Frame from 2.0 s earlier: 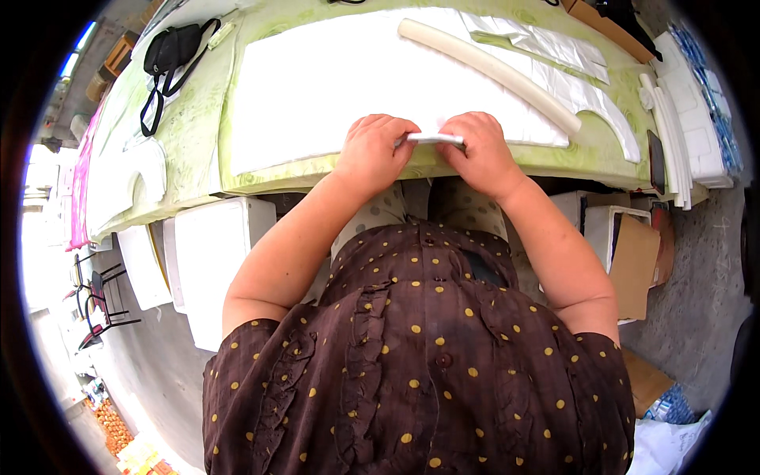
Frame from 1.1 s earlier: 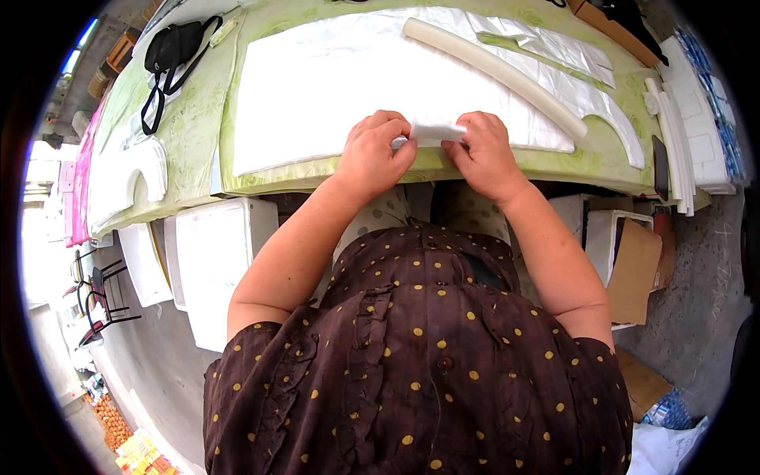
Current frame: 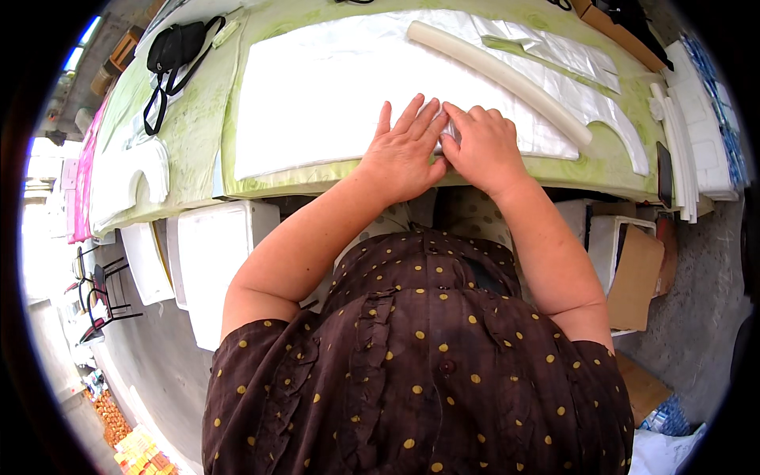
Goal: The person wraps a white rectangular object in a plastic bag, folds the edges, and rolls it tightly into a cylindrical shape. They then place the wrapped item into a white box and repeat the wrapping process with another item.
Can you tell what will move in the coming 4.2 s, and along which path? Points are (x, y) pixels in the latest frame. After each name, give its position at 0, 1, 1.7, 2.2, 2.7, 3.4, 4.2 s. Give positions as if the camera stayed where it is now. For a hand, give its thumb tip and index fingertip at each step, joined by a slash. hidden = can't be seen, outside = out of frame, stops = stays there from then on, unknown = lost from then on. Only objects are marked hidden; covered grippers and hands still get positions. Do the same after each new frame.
small folded white plastic packet: (442, 131) (421, 210) (361, 208) (230, 321) (241, 329) (225, 299) hidden
long cream roll: (503, 74) (503, 74) (503, 74) (503, 74) (503, 74) (480, 67) (478, 87)
left hand: (439, 156)/(441, 112) (415, 184)/(421, 179) (344, 221)/(343, 215) (223, 305)/(224, 299) (237, 320)/(236, 314) (205, 270)/(202, 268) (311, 118)/(291, 94)
right hand: (449, 138)/(448, 109) (440, 206)/(444, 171) (416, 193)/(411, 176) (413, 202)/(406, 194) (414, 202)/(406, 194) (543, 129)/(546, 100) (501, 165)/(501, 136)

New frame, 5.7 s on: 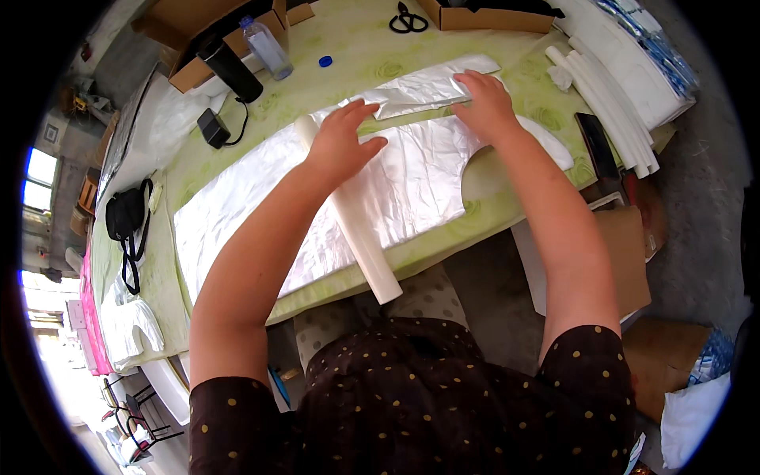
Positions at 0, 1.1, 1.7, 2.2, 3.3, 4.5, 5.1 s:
white plastic bag with long handle: (422, 90) (401, 92) (424, 76) (441, 74) (429, 79) (413, 107) (409, 80)
left hand: (377, 142)/(374, 107) (386, 88)/(373, 53) (408, 87)/(393, 50) (447, 85)/(429, 49) (429, 67)/(435, 74) (398, 45)/(403, 53) (410, 59)/(402, 56)
right hand: (456, 105)/(457, 79) (431, 94)/(422, 80) (443, 71)/(448, 60) (458, 70)/(454, 69) (450, 73)/(442, 63) (436, 73)/(429, 68) (415, 58)/(420, 69)

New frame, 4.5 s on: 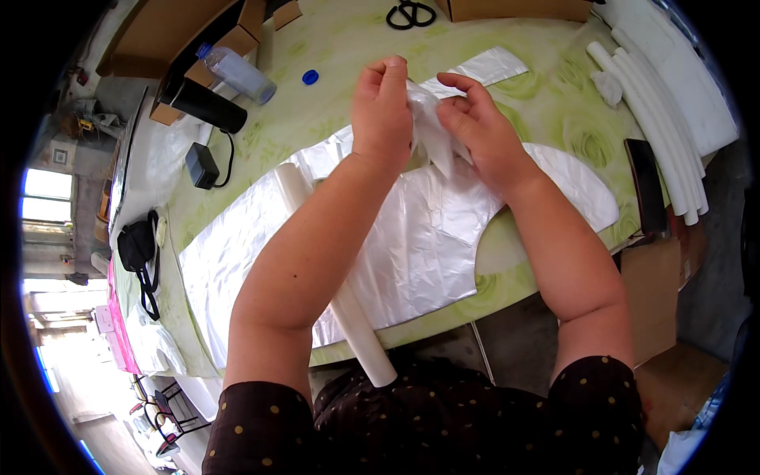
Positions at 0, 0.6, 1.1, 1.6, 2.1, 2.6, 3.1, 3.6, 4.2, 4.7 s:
white plastic bag with long handle: (427, 122) (411, 88) (432, 104) (421, 86) (416, 72) (456, 73) (424, 46) (465, 78) (446, 90) (395, 80)
left hand: (391, 56)/(402, 65) (411, 73)/(403, 66) (413, 85)/(415, 80) (371, 75)/(376, 62) (342, 44)/(359, 38) (417, 60)/(413, 57) (382, 35)/(380, 33) (441, 92)/(419, 63) (403, 99)/(400, 105) (381, 87)/(390, 91)
right hand: (446, 98)/(440, 82) (415, 75)/(426, 86) (418, 73)/(433, 92) (481, 62)/(486, 66) (450, 64)/(431, 97) (446, 70)/(431, 64) (504, 46)/(483, 54) (485, 54)/(466, 53) (483, 56)/(465, 56) (377, 95)/(378, 82)

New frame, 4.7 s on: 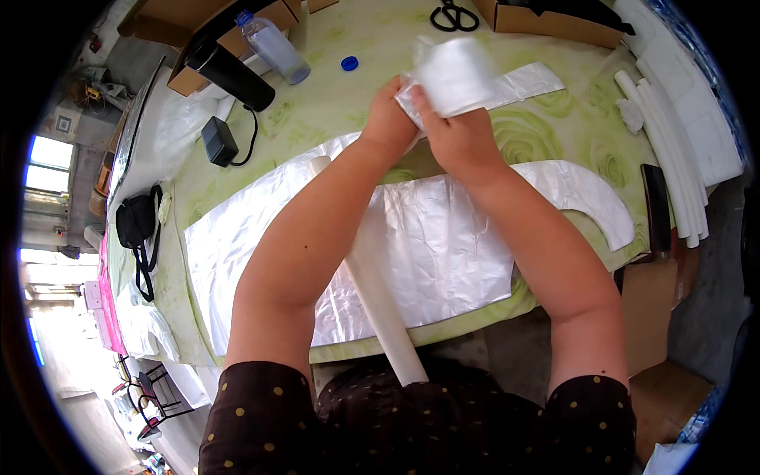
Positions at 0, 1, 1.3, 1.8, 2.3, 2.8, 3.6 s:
white plastic bag with long handle: (445, 81) (431, 106) (401, 124) (458, 85) (443, 71) (410, 73) (406, 70)
left hand: (428, 86)/(435, 91) (420, 79)/(429, 81) (418, 83)/(427, 85) (415, 74)/(420, 88) (417, 80)/(433, 82) (404, 79)/(419, 78) (396, 77)/(407, 74)
right hand: (432, 94)/(431, 80) (409, 108)/(411, 86) (409, 108)/(410, 84) (511, 53)/(495, 59) (412, 91)/(425, 78) (427, 82)/(438, 78) (389, 138)/(370, 127)

